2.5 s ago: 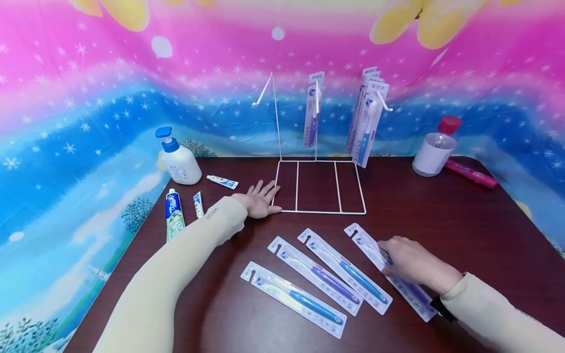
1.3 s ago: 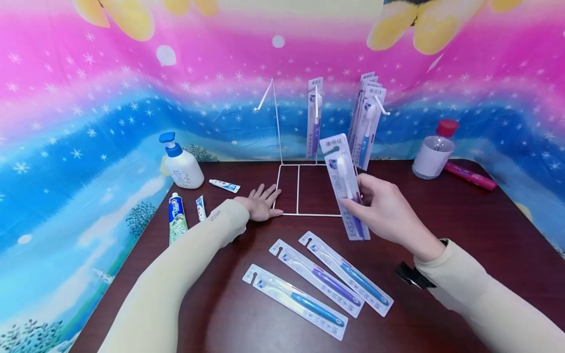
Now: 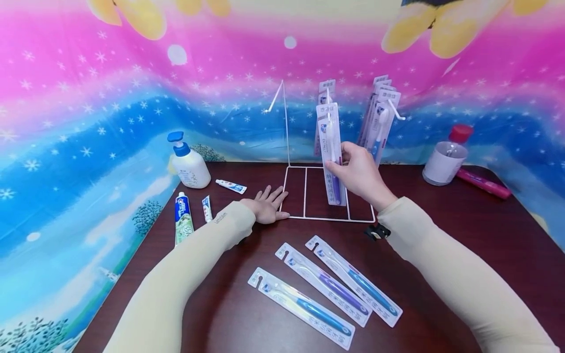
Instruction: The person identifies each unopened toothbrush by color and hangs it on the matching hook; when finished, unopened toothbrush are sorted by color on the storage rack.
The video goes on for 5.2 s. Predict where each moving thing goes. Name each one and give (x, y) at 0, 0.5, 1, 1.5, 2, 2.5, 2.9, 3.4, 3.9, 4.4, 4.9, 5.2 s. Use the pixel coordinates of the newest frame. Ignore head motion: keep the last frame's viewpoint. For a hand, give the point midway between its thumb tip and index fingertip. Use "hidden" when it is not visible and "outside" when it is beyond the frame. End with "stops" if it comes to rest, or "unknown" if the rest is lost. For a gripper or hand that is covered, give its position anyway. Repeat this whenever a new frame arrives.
packaged purple toothbrush: (332, 154) (328, 136) (325, 129) stops
packaged blue toothbrush: (353, 279) (353, 279) (353, 279) (353, 279) (353, 279) (353, 279) (357, 279) (383, 273) (390, 232) (408, 168) (403, 162) (399, 160)
right hand: (323, 157) (321, 141) (316, 134) (316, 132) (324, 148) (332, 231) (345, 262) (366, 261) (381, 237) (396, 180) (391, 168) (387, 165)

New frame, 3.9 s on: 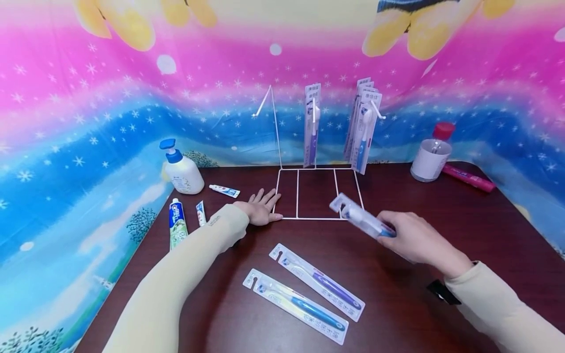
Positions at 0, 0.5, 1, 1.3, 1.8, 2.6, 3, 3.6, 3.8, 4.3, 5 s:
packaged blue toothbrush: (378, 227) (390, 165) (385, 160) (382, 157) (370, 147) (369, 140) (369, 140) (364, 137) stops
packaged purple toothbrush: (317, 281) (317, 281) (317, 281) (317, 281) (317, 281) (317, 281) (317, 281) (317, 281) (317, 281) (317, 281) (325, 271)
right hand: (369, 233) (380, 177) (375, 166) (372, 163) (362, 151) (359, 149) (360, 151) (372, 152) (367, 173) (312, 259) (316, 264)

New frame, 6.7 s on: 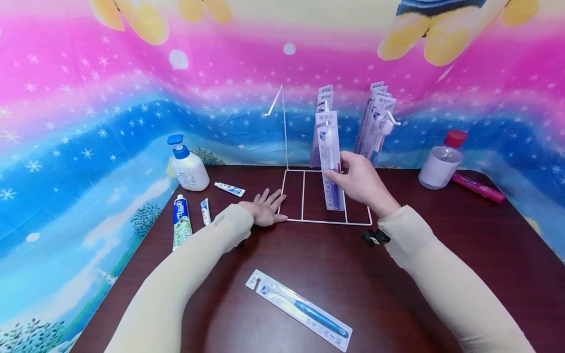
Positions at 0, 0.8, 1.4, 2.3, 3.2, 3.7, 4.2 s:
packaged purple toothbrush: (330, 161) (324, 142) stops
packaged blue toothbrush: (299, 310) (299, 310) (299, 310) (298, 308) (339, 276) (345, 232) (378, 180)
right hand: (321, 166) (315, 147) (315, 151) (289, 288) (331, 271) (342, 237) (371, 190)

